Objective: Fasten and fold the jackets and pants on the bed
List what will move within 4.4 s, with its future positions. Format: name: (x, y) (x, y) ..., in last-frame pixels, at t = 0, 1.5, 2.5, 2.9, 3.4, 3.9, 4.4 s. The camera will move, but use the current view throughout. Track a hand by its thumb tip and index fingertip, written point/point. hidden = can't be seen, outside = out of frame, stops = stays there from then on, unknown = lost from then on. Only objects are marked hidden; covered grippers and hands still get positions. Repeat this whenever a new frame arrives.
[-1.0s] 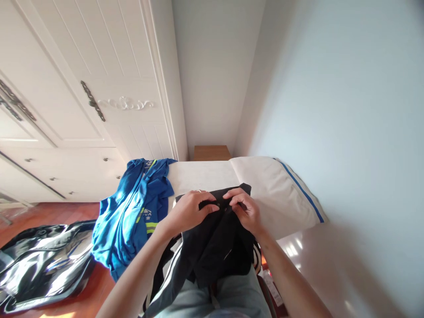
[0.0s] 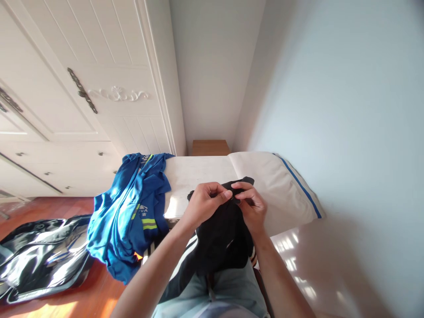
black jacket with white sleeve stripes: (217, 234) (219, 231) (213, 231) (216, 238) (211, 235) (213, 231) (216, 221)
left hand: (233, 192)/(227, 200) (228, 190)/(232, 189) (210, 181)/(207, 186) (219, 214)/(213, 199) (213, 201)/(207, 200) (220, 192)/(208, 188) (212, 193)/(212, 188)
right hand: (236, 196)/(237, 199) (232, 186)/(237, 187) (221, 199)/(231, 194) (227, 200)/(227, 196) (228, 201)/(232, 199) (227, 210)/(232, 220) (241, 181)/(244, 188)

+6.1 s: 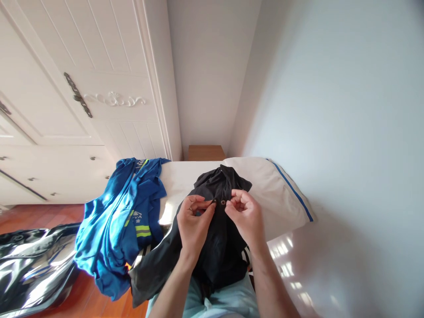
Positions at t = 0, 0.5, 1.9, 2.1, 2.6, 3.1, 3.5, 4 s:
black jacket with white sleeve stripes: (215, 234) (216, 236) (217, 237) (219, 240) (223, 242) (220, 242) (219, 241) (218, 238)
left hand: (214, 202)/(203, 201) (214, 204)/(206, 203) (219, 210)/(211, 205) (221, 211)/(216, 205) (219, 213)/(226, 218) (216, 216)/(221, 224) (223, 216)/(218, 224) (227, 214)/(219, 212)
right hand: (225, 203)/(227, 195) (220, 206)/(231, 216) (224, 211)/(230, 218) (226, 209)/(229, 215) (229, 210)/(232, 218) (229, 211)/(235, 219) (230, 212)/(237, 219) (231, 213)/(235, 216)

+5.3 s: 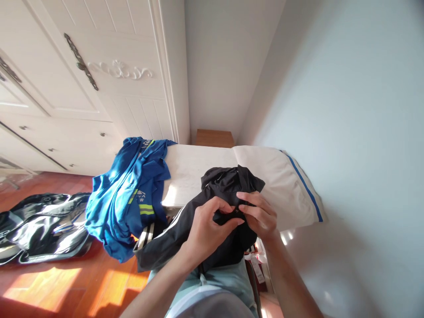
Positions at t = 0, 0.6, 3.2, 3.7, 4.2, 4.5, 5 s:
black jacket with white sleeve stripes: (219, 221) (222, 228) (203, 236) (183, 248) (182, 241) (186, 231) (189, 238)
left hand: (239, 218)/(231, 214) (228, 205)/(226, 213) (179, 234)/(178, 229) (117, 220)/(94, 244) (76, 186)/(20, 130) (85, 149)/(54, 118) (158, 164)/(155, 162)
right hand: (242, 207)/(238, 210) (239, 201)/(242, 200) (249, 227)/(254, 207) unknown

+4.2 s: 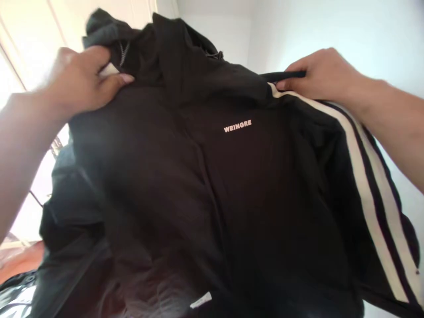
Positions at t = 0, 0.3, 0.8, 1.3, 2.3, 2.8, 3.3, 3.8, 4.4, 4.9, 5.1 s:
black jacket with white sleeve stripes: (205, 181) (211, 195) (219, 213) (222, 213) (223, 296) outside (225, 293) (222, 283) outside outside outside
left hand: (128, 77)/(105, 74) (130, 78)/(116, 79) (172, 151)/(170, 155) unknown
right hand: (277, 77)/(289, 88) (264, 82)/(273, 78) (258, 147)/(255, 149) (227, 148)/(236, 151) (249, 191)/(242, 148) (249, 169)/(247, 150) (263, 90)/(260, 119) (178, 159)/(188, 162) (140, 157)/(173, 161) (141, 135)/(171, 151) (135, 131)/(168, 150)

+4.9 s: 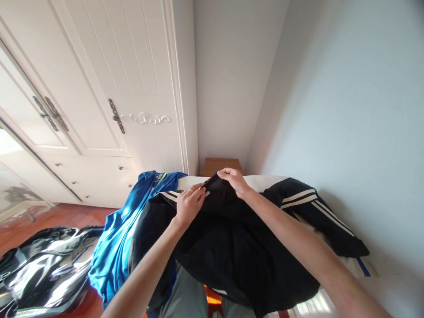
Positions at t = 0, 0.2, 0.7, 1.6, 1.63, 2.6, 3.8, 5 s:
black jacket with white sleeve stripes: (235, 240) (234, 240) (235, 242) (237, 244) (237, 244) (234, 214) (231, 226) (236, 254)
left hand: (206, 191)/(207, 193) (208, 195)/(207, 199) (204, 195)/(195, 204) (192, 219)/(190, 207) (191, 219)/(188, 209) (179, 134)/(165, 135) (234, 314)/(234, 317) outside
right hand: (216, 172)/(219, 177) (216, 171)/(218, 176) (225, 178)/(225, 179) (247, 208)/(248, 201) (250, 210)/(250, 202) unknown

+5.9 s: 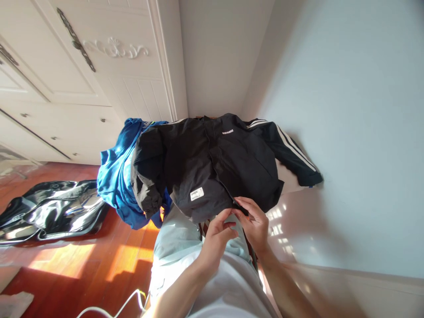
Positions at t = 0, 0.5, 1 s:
left hand: (236, 231)/(237, 209) (228, 205)/(230, 184) (230, 199)/(233, 183)
right hand: (236, 209)/(233, 201) (236, 200)/(248, 181) (239, 199)/(237, 187)

